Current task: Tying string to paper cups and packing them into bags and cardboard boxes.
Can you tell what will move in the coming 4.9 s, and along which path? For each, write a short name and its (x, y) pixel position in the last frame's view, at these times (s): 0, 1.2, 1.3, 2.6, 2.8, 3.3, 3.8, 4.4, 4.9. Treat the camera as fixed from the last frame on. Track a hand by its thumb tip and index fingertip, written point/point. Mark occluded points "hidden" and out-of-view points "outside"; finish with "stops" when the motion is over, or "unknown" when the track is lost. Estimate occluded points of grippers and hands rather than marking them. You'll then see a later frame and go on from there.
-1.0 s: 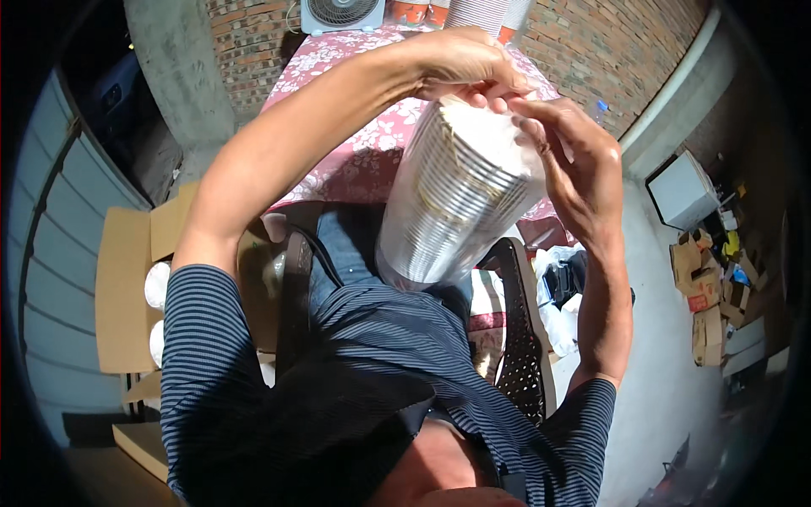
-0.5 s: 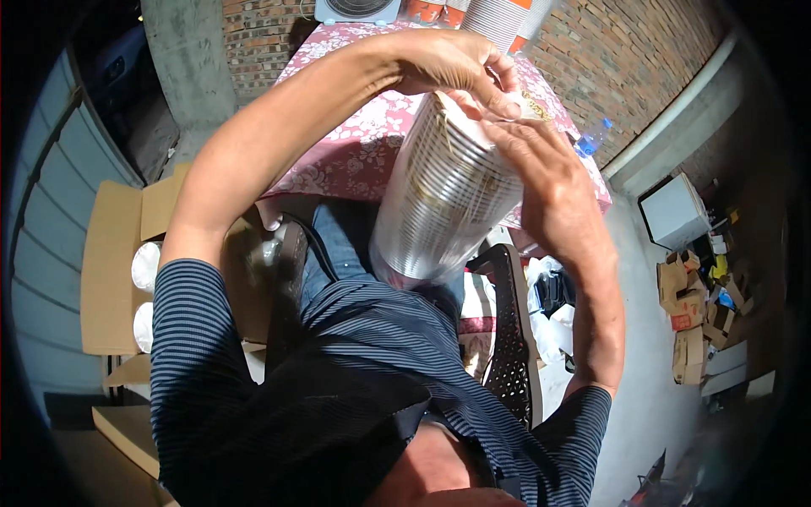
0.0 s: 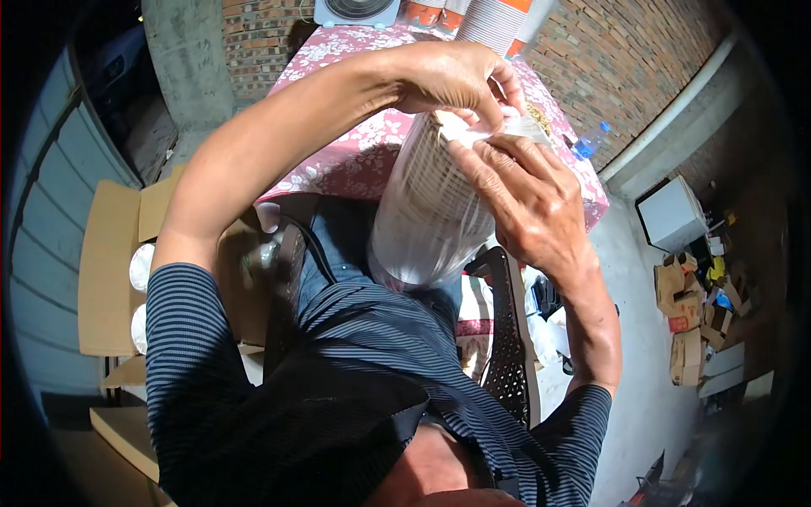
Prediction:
stack of paper cups in clear plastic bag: (437, 200) (461, 194) (462, 194) (473, 201) (466, 201) (441, 195) (441, 196) (429, 195) (432, 189)
open cardboard box: (146, 281) (146, 281) (146, 281) (146, 281) (146, 281) (146, 281) (146, 281) (146, 281) (179, 301)
left hand: (493, 132)/(511, 119) (493, 94)/(513, 88) (494, 94)/(512, 89) (520, 127)/(521, 115) (550, 121)/(540, 111) (500, 125)/(494, 129) (531, 121)/(518, 120) (534, 95)/(506, 91) (152, 185)/(147, 193)
right hand: (487, 194)/(464, 146) (519, 125)/(518, 108) (523, 125)/(521, 107) (544, 119)/(540, 115) (548, 114)/(544, 108) (647, 135)/(641, 122) (544, 106)/(538, 101) (564, 53)/(569, 45) (583, 68)/(559, 49)

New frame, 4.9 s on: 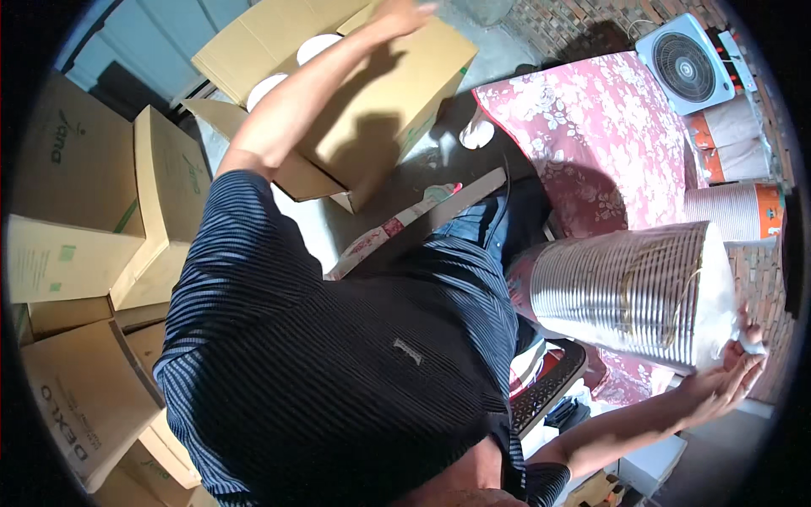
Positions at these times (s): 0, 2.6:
stack of paper cups in clear plastic bag: (627, 294) (423, 39)
open cardboard box: (348, 108) (379, 149)
left hand: (436, 10)/(419, 8) (416, 209)/(417, 207)
right hand: (753, 364)/(759, 334) outside

